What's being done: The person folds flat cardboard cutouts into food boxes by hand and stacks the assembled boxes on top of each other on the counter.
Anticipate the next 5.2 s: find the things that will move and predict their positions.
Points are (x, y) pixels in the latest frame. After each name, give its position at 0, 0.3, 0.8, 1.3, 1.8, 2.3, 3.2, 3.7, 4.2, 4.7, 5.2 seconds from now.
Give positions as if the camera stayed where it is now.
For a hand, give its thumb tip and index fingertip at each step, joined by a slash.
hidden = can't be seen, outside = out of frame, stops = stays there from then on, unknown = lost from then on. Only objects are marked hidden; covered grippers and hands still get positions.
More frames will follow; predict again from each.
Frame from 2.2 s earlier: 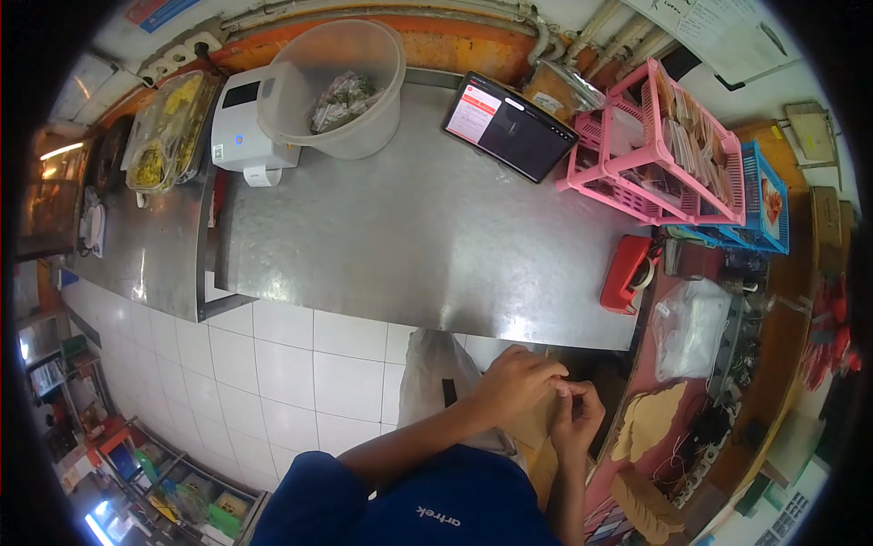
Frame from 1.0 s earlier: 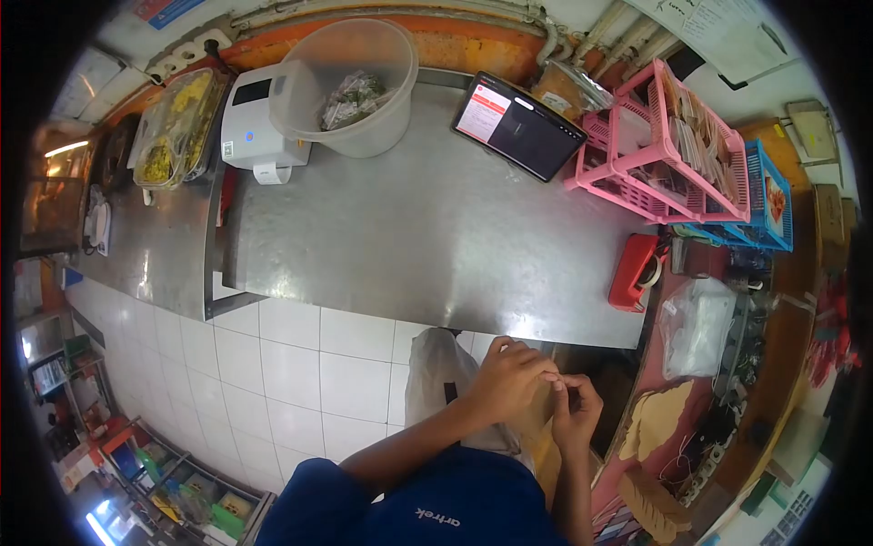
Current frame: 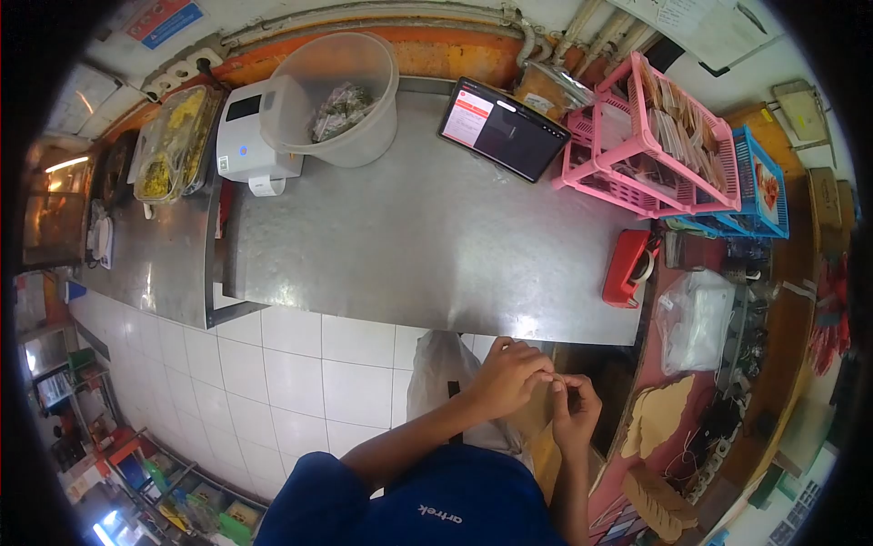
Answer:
brown cardboard food box: (536, 407) (544, 402) (569, 355) (644, 372) (703, 429) (720, 481) outside outside (676, 532) (673, 535) (665, 537)
left hand: (542, 372)/(546, 374) (557, 364)/(550, 353) (566, 360)/(570, 347) (633, 385)/(636, 357) (689, 448)/(694, 436) (699, 494)/(703, 484) (669, 543)/(674, 537) outside (669, 535)/(669, 532) (665, 540)/(667, 536) (657, 541)/(659, 535)
right hand: (557, 383)/(558, 380) (568, 385)/(570, 386) (571, 406)/(570, 403) (617, 435)/(631, 429) (674, 470)/(676, 470) (695, 510)/(697, 510) outside outside (661, 545)/(659, 545) (659, 545)/outside outside

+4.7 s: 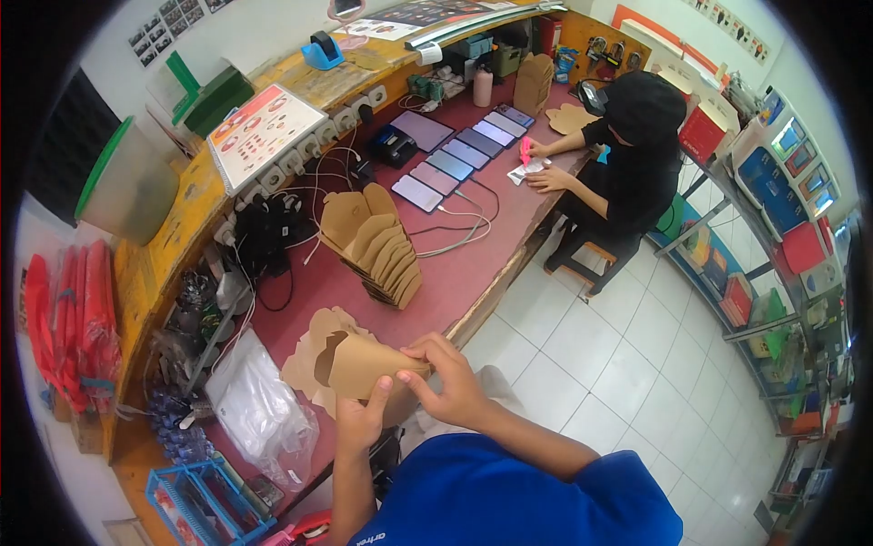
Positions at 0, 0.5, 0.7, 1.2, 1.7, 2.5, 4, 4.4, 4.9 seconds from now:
brown cardboard food box: (368, 371) (385, 379) (386, 381) (394, 378) (388, 365) (392, 366) (392, 372) (408, 368) (404, 363)
left hand: (387, 377)/(380, 355) (403, 387)/(394, 364) (407, 388)/(396, 364) (415, 381)/(410, 366) (419, 378)/(410, 359) (395, 414)/(411, 402) (383, 395)/(364, 365) (397, 378)/(397, 372) (392, 376)/(388, 370)
right hand: (402, 376)/(406, 354) (419, 385)/(425, 363) (422, 384)/(426, 363) (425, 378)/(430, 359) (429, 373)/(434, 355) (454, 332)/(445, 328) (426, 380)/(430, 363) (407, 382)/(401, 349) (405, 376)/(398, 355)

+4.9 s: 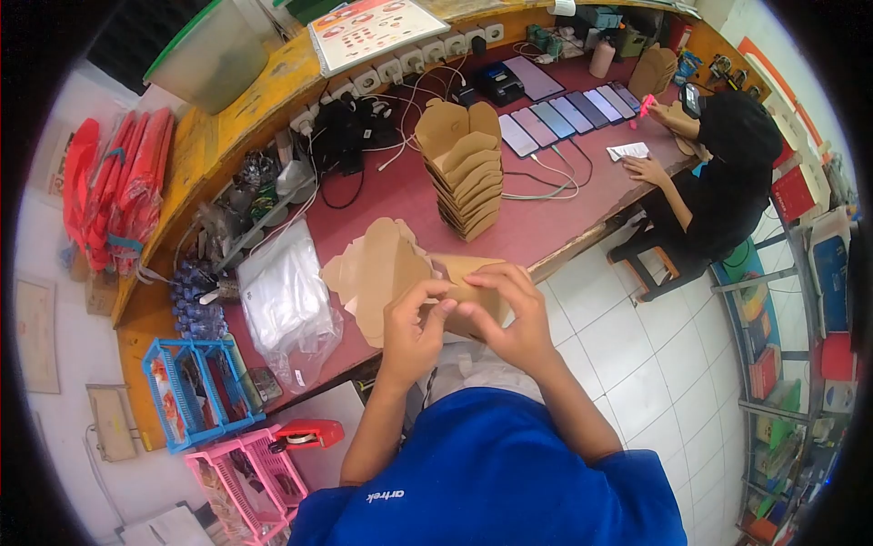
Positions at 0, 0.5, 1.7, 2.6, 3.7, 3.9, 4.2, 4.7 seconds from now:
brown cardboard food box: (469, 289) (462, 308) (456, 302) (444, 315) (386, 283) (367, 274) (359, 271) (356, 267)
left hand: (451, 300)/(447, 293) (449, 293)/(442, 279) (410, 260)/(394, 245) (434, 299)/(447, 280) (386, 268)/(401, 249) (367, 264)/(383, 248) (358, 262)/(373, 248) (356, 254)/(370, 243)
right hand: (467, 303)/(468, 278) (464, 303)/(467, 285) (493, 270)/(493, 264) (495, 297)/(474, 281) (426, 286)/(405, 266) (401, 265)/(394, 246) (382, 263)/(390, 255) (375, 253)/(385, 247)

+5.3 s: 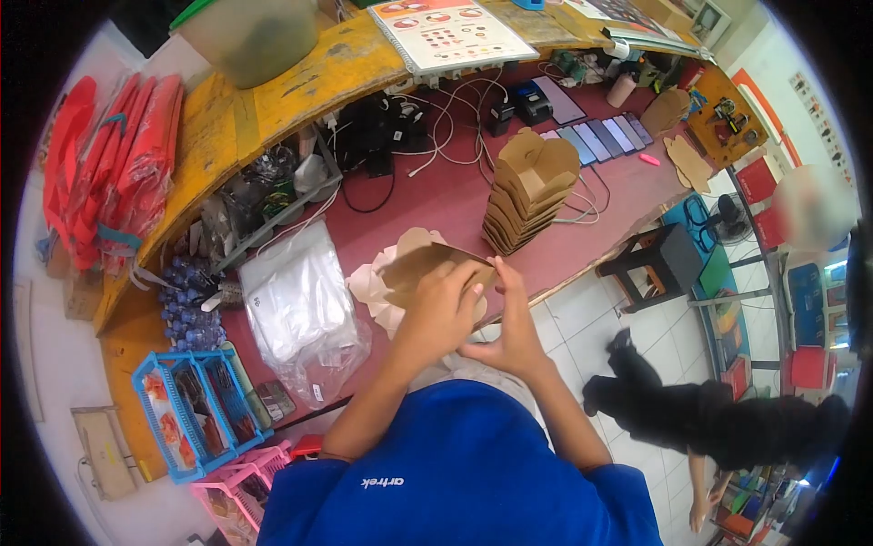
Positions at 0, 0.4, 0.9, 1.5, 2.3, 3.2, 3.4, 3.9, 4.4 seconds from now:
brown cardboard food box: (439, 280) (502, 284) (467, 300) (593, 122) (549, 162) stops
left hand: (479, 288)/(483, 270) (420, 365)/(403, 253) (444, 350)/(449, 261) (520, 118)/(514, 100) (515, 141)/(516, 139) (528, 132)/(521, 125) (529, 137)/(521, 134) (525, 140)/(515, 131) (525, 138)/(514, 131)
right hand: (459, 325)/(491, 265) (494, 329)/(544, 246) (479, 360)/(511, 265) (573, 149)/(620, 134) (550, 198)/(582, 160) (556, 196)/(579, 154) (558, 199)/(581, 148) (553, 193)/(586, 146) (553, 200)/(590, 149)

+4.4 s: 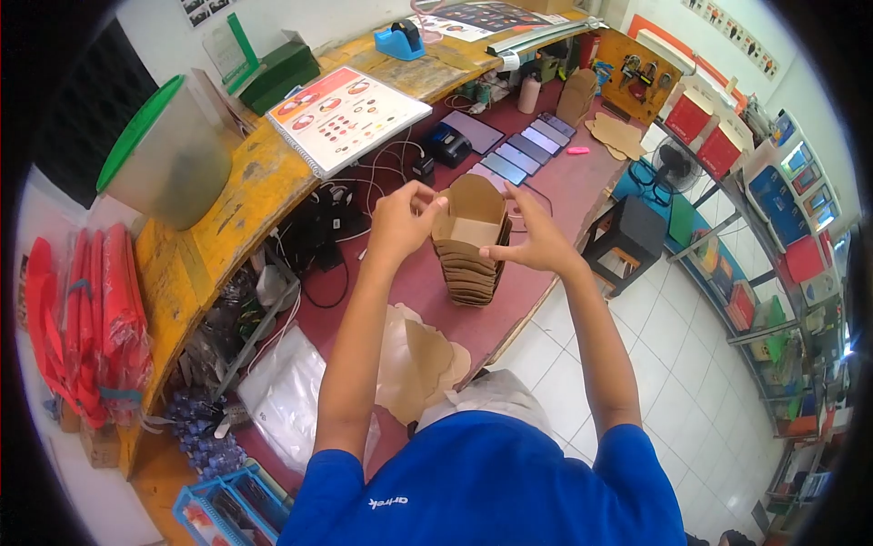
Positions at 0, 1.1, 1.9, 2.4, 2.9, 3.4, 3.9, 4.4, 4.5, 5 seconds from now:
brown cardboard box cutout: (413, 362) (401, 368) (386, 359) (414, 363) (448, 388) (453, 363) (439, 397) (411, 382) (411, 385) (418, 382)
left hand: (440, 204)/(429, 199) (350, 379)/(336, 374) (334, 380)/(327, 380) (350, 387)/(322, 362) (399, 380)/(392, 360) (459, 408)/(464, 388) (427, 398)/(414, 353) (394, 394)/(385, 363) (396, 394)/(386, 361) (419, 406)/(400, 372)
right hand: (485, 253)/(506, 186) (442, 349)/(448, 335) (439, 344)/(441, 339) (490, 346)/(483, 335) (497, 374)/(494, 345) (521, 360)/(528, 330) (479, 410)/(446, 417) (471, 410)/(462, 409) (471, 408)/(462, 408) (463, 428)/(459, 403)

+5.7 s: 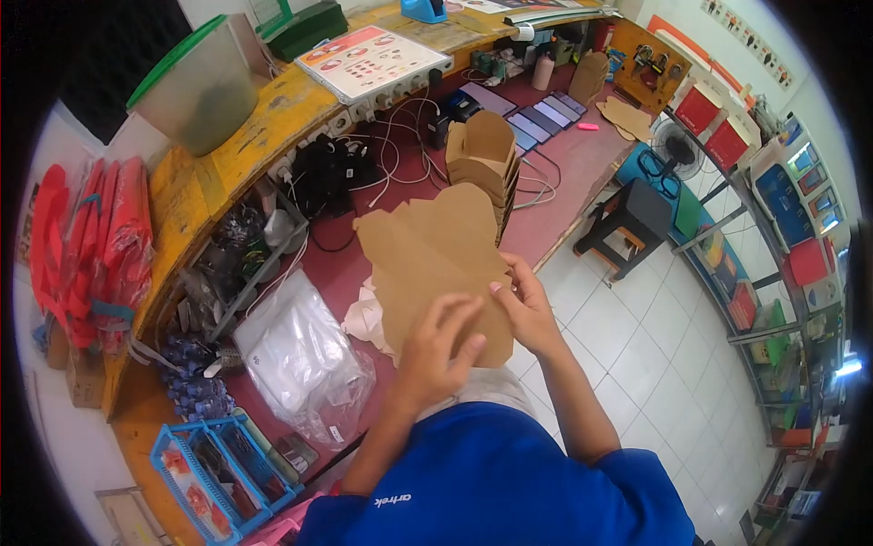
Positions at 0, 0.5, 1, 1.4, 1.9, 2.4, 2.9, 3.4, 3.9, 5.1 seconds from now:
brown cardboard box cutout: (436, 273) (452, 288) (438, 325) (433, 335) (463, 341) (460, 345) (452, 338) (475, 314) (467, 317) (459, 322)
left hand: (485, 344)/(476, 300) (468, 315)/(458, 273) (400, 318)/(439, 294) (371, 299)/(392, 284) (443, 323)/(442, 299) (426, 311)/(425, 312) (429, 308)/(436, 303) (417, 288)/(414, 266) (451, 297)/(456, 279) (449, 295)/(459, 281)
right hand: (491, 282)/(489, 252) (476, 320)/(467, 268) (448, 322)/(448, 277) (456, 301)/(455, 277) (463, 310)/(458, 302) (456, 316)/(448, 308) (464, 309)/(461, 303) (521, 273)/(521, 267) (514, 279)/(514, 270) (523, 313)/(491, 296)

